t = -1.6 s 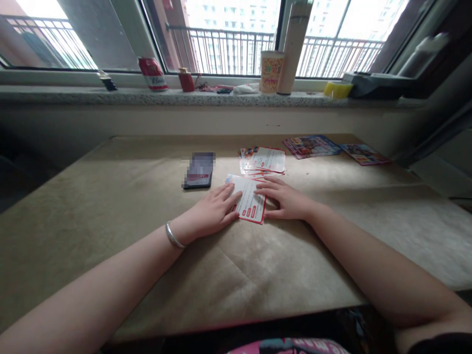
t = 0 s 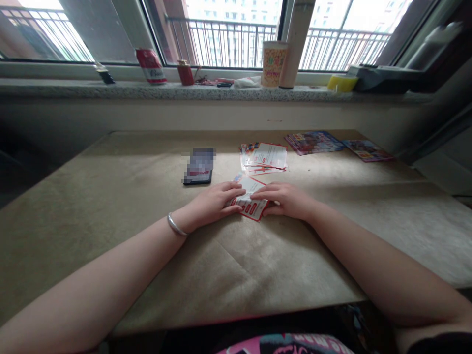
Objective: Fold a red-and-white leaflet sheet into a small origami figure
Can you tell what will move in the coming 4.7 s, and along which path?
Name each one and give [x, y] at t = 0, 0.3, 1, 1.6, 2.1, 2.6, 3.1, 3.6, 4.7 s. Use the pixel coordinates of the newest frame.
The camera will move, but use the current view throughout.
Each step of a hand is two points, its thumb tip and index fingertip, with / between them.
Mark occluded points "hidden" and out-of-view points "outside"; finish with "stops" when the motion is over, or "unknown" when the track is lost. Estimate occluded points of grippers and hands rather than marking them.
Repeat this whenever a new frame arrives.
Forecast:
red-and-white leaflet sheet: [249, 197] [248, 200] [248, 201] [254, 194] [257, 197] [257, 197] [259, 198] [259, 198] [252, 193]
left hand: [241, 208]/[246, 193] [239, 210]/[246, 196] [239, 223]/[250, 199] [241, 209]/[248, 197] [243, 204]/[249, 180] [244, 204]/[252, 202] [249, 209]/[256, 205] [250, 215]/[256, 200] [244, 208]/[250, 195]
right hand: [261, 213]/[251, 200] [260, 217]/[252, 209] [261, 219]/[256, 215] [267, 211]/[271, 215] [269, 200]/[275, 205] [266, 195]/[269, 200] [269, 192]/[272, 196] [269, 190]/[271, 193] [261, 202]/[254, 190]

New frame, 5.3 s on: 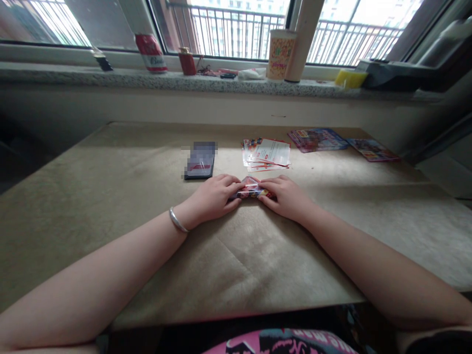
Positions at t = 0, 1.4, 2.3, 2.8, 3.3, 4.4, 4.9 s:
left hand: [243, 198]/[248, 188] [248, 196]/[249, 180] [249, 196]/[253, 183] [249, 199]/[252, 183] [249, 199]/[252, 182] [246, 204]/[250, 195] [245, 209]/[255, 199]
right hand: [259, 198]/[255, 187] [260, 196]/[256, 182] [260, 196]/[257, 183] [262, 198]/[260, 188] [261, 200]/[248, 193] [259, 201]/[250, 195] [260, 201]/[251, 196]

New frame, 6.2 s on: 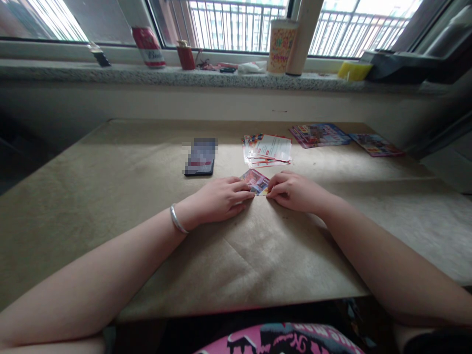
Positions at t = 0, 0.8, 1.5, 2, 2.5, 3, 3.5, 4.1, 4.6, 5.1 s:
left hand: [246, 206]/[255, 197] [247, 208]/[256, 197] [246, 208]/[256, 198] [247, 208]/[255, 197] [250, 207]/[257, 197] [244, 202]/[250, 200] [232, 200]/[235, 201] [220, 197]/[223, 203] [206, 196]/[211, 204] [205, 195]/[210, 202]
right hand: [274, 196]/[267, 201] [287, 196]/[282, 200] [296, 195]/[292, 201] [271, 194]/[262, 198] [267, 197]/[260, 199] stops

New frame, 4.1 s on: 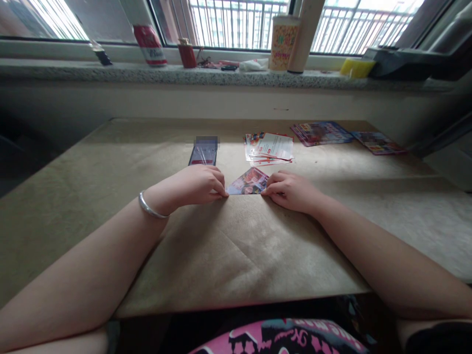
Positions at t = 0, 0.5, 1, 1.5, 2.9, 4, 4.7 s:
left hand: [223, 194]/[226, 200] [210, 193]/[214, 202] [209, 193]/[213, 199] [240, 197]/[251, 191] [252, 188]/[250, 188] [248, 183]/[242, 188] [242, 178]/[236, 184]
right hand: [270, 195]/[262, 198] [270, 195]/[263, 198] [270, 195]/[263, 198] [261, 193]/[250, 191] [260, 189]/[259, 189] [270, 183]/[269, 183] [286, 178]/[285, 178]

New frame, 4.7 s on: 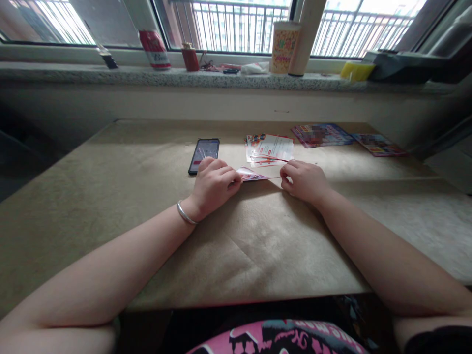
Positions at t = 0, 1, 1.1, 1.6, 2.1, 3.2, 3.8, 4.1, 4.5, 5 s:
red-and-white leaflet sheet: [257, 176] [253, 177] [253, 178] [253, 178] [253, 179] [266, 174] [250, 188] [251, 187] [253, 186] [248, 195]
left hand: [242, 178]/[236, 184] [245, 181]/[241, 185] [247, 183]/[242, 187] [250, 184]/[247, 185] [251, 186]/[245, 189] [235, 176]/[230, 178] [247, 196]/[245, 174] [248, 197]/[249, 173] [247, 196]/[251, 169] [241, 182]/[250, 174]
right hand: [285, 178]/[284, 178] [263, 183]/[263, 185] [262, 184]/[261, 186] [260, 186]/[260, 187] [262, 187]/[261, 188] [281, 181]/[280, 185] [262, 193]/[261, 194] [262, 190]/[260, 180] [263, 191]/[260, 178] [265, 192]/[260, 185]

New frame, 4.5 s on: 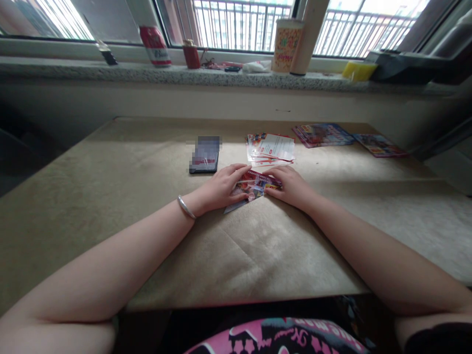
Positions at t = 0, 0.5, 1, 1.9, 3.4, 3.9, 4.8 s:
red-and-white leaflet sheet: [255, 186] [251, 195] [255, 193] [254, 190] [252, 190] [253, 188] [255, 188]
left hand: [250, 196]/[253, 168] [244, 181]/[253, 174] [246, 187]/[254, 188] [247, 200]/[252, 183] [241, 219]/[250, 195] [244, 203]/[248, 196] [242, 192]/[245, 185]
right hand: [265, 190]/[262, 177] [268, 191]/[262, 185] [273, 182]/[268, 190] [264, 199]/[257, 194] [269, 204]/[264, 208] [265, 214]/[252, 195] [264, 195]/[271, 201]

